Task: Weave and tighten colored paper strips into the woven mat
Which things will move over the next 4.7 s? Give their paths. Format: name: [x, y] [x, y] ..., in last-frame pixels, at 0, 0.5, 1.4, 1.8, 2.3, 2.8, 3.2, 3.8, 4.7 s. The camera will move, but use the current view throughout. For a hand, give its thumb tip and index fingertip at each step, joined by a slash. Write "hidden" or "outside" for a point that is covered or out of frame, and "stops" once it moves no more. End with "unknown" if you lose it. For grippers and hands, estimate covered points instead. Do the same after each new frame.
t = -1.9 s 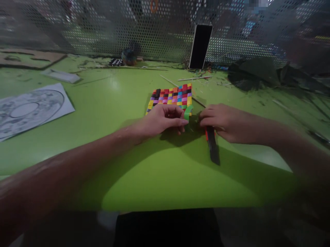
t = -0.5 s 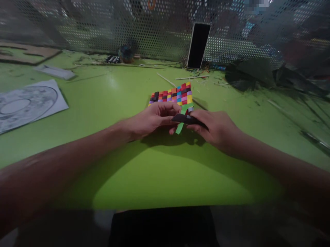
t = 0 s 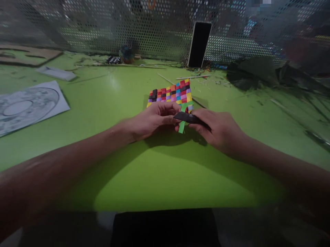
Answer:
black and orange utility knife: [197, 121] [195, 124] [188, 137] [204, 119] [204, 122] [210, 123] [206, 118] [200, 123] [199, 124]
left hand: [186, 120]/[179, 116] [187, 118]/[179, 117] [184, 114]/[178, 111] [186, 117]/[180, 114] [188, 119]/[183, 116] [187, 118]/[183, 117] [186, 120]/[182, 119] [187, 124]/[180, 122] [192, 125]/[185, 125]
right hand: [190, 125]/[187, 117] [188, 128]/[186, 121] [184, 140]/[183, 135] [195, 125]/[195, 126] [185, 128]/[187, 129] [190, 129]/[196, 133] [192, 125]/[191, 123] [191, 124]/[187, 125] [190, 123]/[187, 125]

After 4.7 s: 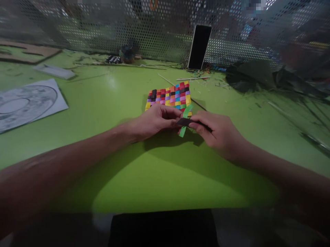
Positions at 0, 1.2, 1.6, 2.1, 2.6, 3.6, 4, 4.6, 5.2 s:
black and orange utility knife: [199, 125] [198, 126] [198, 127] [198, 128] [205, 121] [199, 127] [200, 126] [199, 127] [198, 128]
left hand: [192, 126]/[185, 126] [190, 122]/[185, 122] [190, 123]/[186, 122] [190, 122]/[188, 120] [188, 120]/[184, 118] [188, 127]/[183, 121] [188, 126]/[182, 120] stops

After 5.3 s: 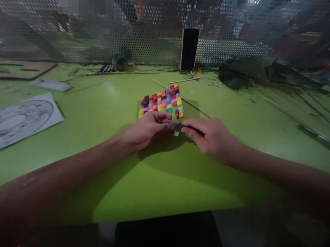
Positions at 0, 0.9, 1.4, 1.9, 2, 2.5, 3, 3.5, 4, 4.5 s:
black and orange utility knife: [192, 130] [205, 123] [201, 131] [204, 127] [204, 126] [201, 130] [206, 135] [212, 118] [212, 113] [208, 120]
left hand: [180, 126]/[174, 123] [180, 124]/[175, 121] [180, 125]/[175, 120] [181, 127]/[176, 123] [181, 127]/[176, 122] [183, 128]/[176, 123] [181, 125]/[175, 121] [184, 129]/[182, 122] [167, 107]/[167, 100] [145, 92]/[144, 94]
right hand: [182, 129]/[179, 133] [187, 132]/[191, 129] [185, 134]/[184, 136] [187, 133]/[188, 135] [187, 133]/[187, 134] [185, 137]/[184, 137] [189, 144]/[195, 147] [200, 126]/[203, 128] [206, 119]/[205, 118] [182, 105]/[176, 94]

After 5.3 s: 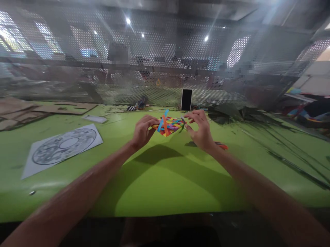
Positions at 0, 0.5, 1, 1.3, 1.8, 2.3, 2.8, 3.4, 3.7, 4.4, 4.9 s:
multicolored woven paper mat: [168, 126] [168, 125] [171, 120] [168, 126] [170, 131] [166, 122] [167, 122] [162, 122] [161, 122] [162, 122] [164, 123]
left hand: [159, 125]/[160, 126] [164, 127]/[158, 123] [169, 132]/[168, 127] [171, 133]/[167, 129] [170, 129]/[168, 133] [162, 127]/[162, 124] [170, 137]/[169, 131] [171, 142]/[168, 133] [170, 141]/[167, 131] [170, 138]/[166, 130] [171, 140]/[166, 126]
right hand: [187, 124]/[183, 118] [181, 126]/[182, 126] [185, 122]/[192, 125] [181, 127]/[186, 125] [178, 136]/[181, 136] [179, 126]/[180, 128] [175, 133]/[176, 133] [173, 136]/[173, 136] [176, 132]/[175, 133] [176, 135]/[173, 134] [174, 138]/[176, 144]

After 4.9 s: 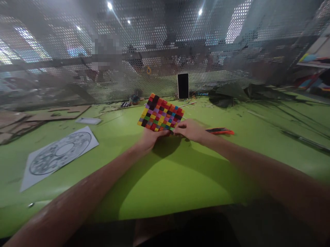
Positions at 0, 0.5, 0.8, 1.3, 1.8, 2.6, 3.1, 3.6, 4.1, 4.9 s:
multicolored woven paper mat: [160, 115] [161, 116] [161, 116] [161, 117] [161, 116] [161, 117] [161, 115] [161, 116] [160, 117] [168, 117]
left hand: [170, 132]/[163, 118] [172, 130]/[167, 121] [169, 124]/[165, 116] stops
right hand: [173, 130]/[176, 136] [175, 128]/[177, 136] [174, 126]/[180, 134] [175, 126]/[180, 131] [173, 126]/[178, 131] [172, 125]/[176, 130] [173, 125]/[175, 127] [172, 126]/[173, 128] [172, 126]/[175, 127] [171, 130]/[163, 129]

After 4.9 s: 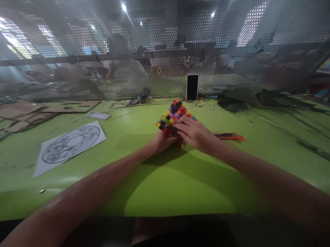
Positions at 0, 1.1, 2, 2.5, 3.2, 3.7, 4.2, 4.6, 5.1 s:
multicolored woven paper mat: [176, 118] [177, 119] [174, 117] [166, 109] [172, 134] [177, 135] [179, 140] [174, 150] [173, 156]
left hand: [182, 135]/[180, 125] [186, 138]/[181, 130] [184, 138]/[180, 128] [174, 127]/[171, 119] [160, 112]/[167, 118] [173, 126]/[171, 121] [174, 130]/[175, 125] [178, 134]/[178, 135] [177, 139]/[179, 140]
right hand: [179, 131]/[171, 130] [175, 129]/[172, 134] [179, 128]/[178, 127] [183, 123]/[183, 123] [185, 125]/[186, 117] [187, 117]/[189, 116] [186, 122]/[184, 119] [178, 131]/[178, 127] [178, 139]/[180, 131]

